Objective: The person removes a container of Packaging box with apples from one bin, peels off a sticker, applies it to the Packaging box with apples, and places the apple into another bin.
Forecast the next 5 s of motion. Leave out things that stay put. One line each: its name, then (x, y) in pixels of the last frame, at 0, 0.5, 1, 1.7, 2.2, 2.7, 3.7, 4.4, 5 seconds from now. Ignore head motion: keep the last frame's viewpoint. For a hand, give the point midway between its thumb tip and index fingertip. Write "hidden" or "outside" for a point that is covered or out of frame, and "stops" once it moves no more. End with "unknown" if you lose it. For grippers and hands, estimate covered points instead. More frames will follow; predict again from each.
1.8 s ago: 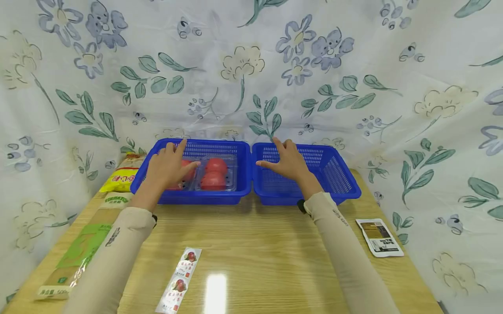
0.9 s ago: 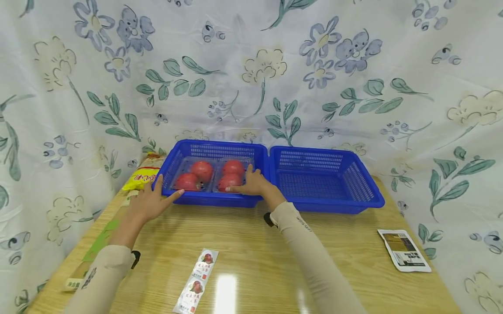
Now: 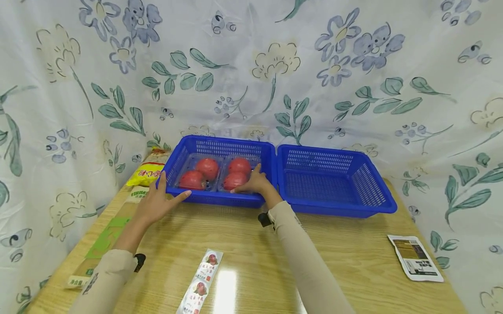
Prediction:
clear plastic box of two red apples: (237, 174) (237, 172) (235, 170) (235, 169) (236, 168) (241, 165) (250, 173) (258, 213) (256, 228)
left hand: (169, 181) (170, 182) (170, 183) (171, 182) (171, 182) (171, 182) (181, 170) (232, 202) (228, 221)
right hand: (242, 176) (242, 175) (241, 173) (240, 169) (239, 166) (245, 161) (260, 169) (269, 201) (279, 209)

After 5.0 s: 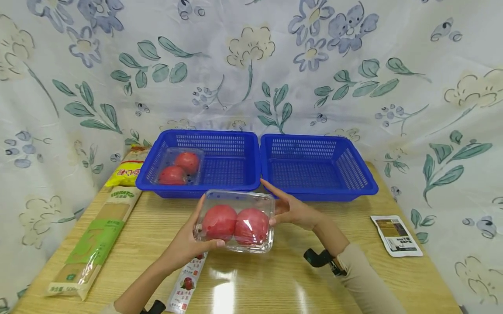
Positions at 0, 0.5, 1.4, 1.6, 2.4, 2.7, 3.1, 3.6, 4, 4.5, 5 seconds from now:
clear plastic box of two red apples: (237, 222) (245, 225) (249, 223) stops
white sticker backing strip: (187, 283) (187, 283) (187, 283) (187, 283) (187, 283) (187, 283) (187, 283) (186, 274) (191, 277) (198, 266) (220, 264)
white fruit label sticker: (197, 261) (197, 261) (197, 261) (197, 261) (197, 261) (197, 261) (197, 261) (195, 258) (192, 261) (195, 249) (219, 244)
left hand: (208, 216) (218, 224) (225, 223) (225, 223) (225, 223) (226, 222) (201, 231) (196, 252) (192, 255) (194, 248) (220, 244)
right hand: (259, 200) (265, 220) (264, 221) (264, 221) (264, 220) (264, 222) (269, 222) (269, 221) (267, 218) (232, 248) (212, 271)

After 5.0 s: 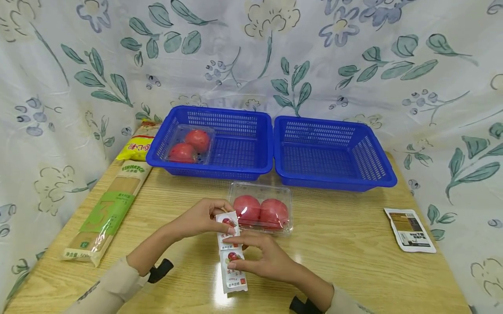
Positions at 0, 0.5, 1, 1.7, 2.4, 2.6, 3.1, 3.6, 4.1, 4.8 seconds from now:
white sticker backing strip: (231, 251) (248, 243) (255, 232) (263, 230) (257, 233) (256, 232) (247, 231) (225, 221) (215, 224) (224, 234)
white fruit label sticker: (228, 228) (247, 219) (253, 211) (255, 213) (253, 211) (256, 210) (258, 209) (264, 197) (264, 202) (262, 203)
left hand: (230, 228) (233, 224) (241, 242) (244, 241) (245, 240) (244, 238) (235, 238) (212, 227) (199, 222) (198, 217)
right hand: (221, 255) (234, 239) (240, 229) (240, 226) (242, 224) (245, 220) (257, 209) (263, 205) (261, 210) (259, 212)

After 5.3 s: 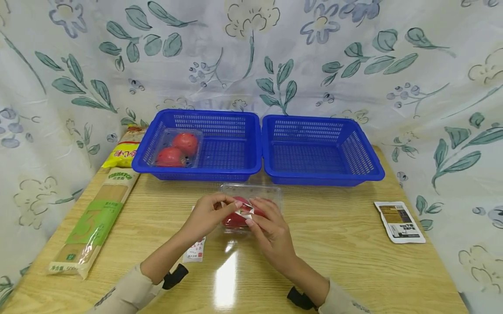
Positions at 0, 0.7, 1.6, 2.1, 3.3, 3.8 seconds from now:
left hand: (234, 206) (238, 196) (243, 193) stops

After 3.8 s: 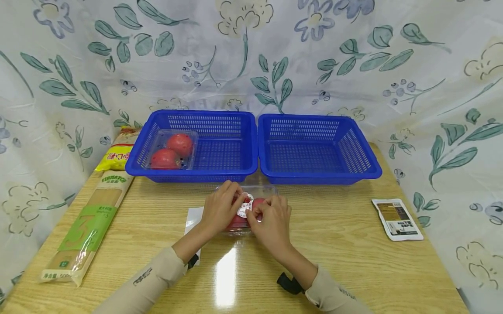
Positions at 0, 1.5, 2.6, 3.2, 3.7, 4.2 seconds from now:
clear plastic box of two red apples: (246, 209) (246, 209) (246, 209) (245, 211) (246, 214) (245, 221)
left hand: (238, 196) (237, 204) (225, 211) (217, 216) (216, 218) (213, 214)
right hand: (245, 218) (244, 206) (254, 203) (261, 198) (263, 203) (261, 213)

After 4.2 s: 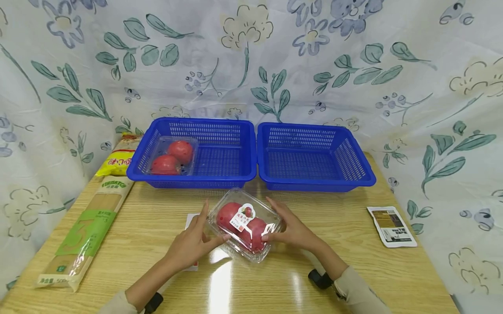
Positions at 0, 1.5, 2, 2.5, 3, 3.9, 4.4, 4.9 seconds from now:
clear plastic box of two red apples: (244, 225) (250, 233) (260, 219) (288, 169) (297, 150) (291, 150) (287, 154) (285, 157)
white fruit label sticker: (243, 217) (248, 222) (261, 206) (291, 158) (300, 138) (292, 140) (286, 145) (284, 147)
left hand: (212, 218) (222, 219) (220, 199) (242, 176) (262, 170) (268, 170) stops
right hand: (260, 218) (261, 230) (275, 217) (299, 171) (306, 149) (299, 147) (293, 151) (290, 152)

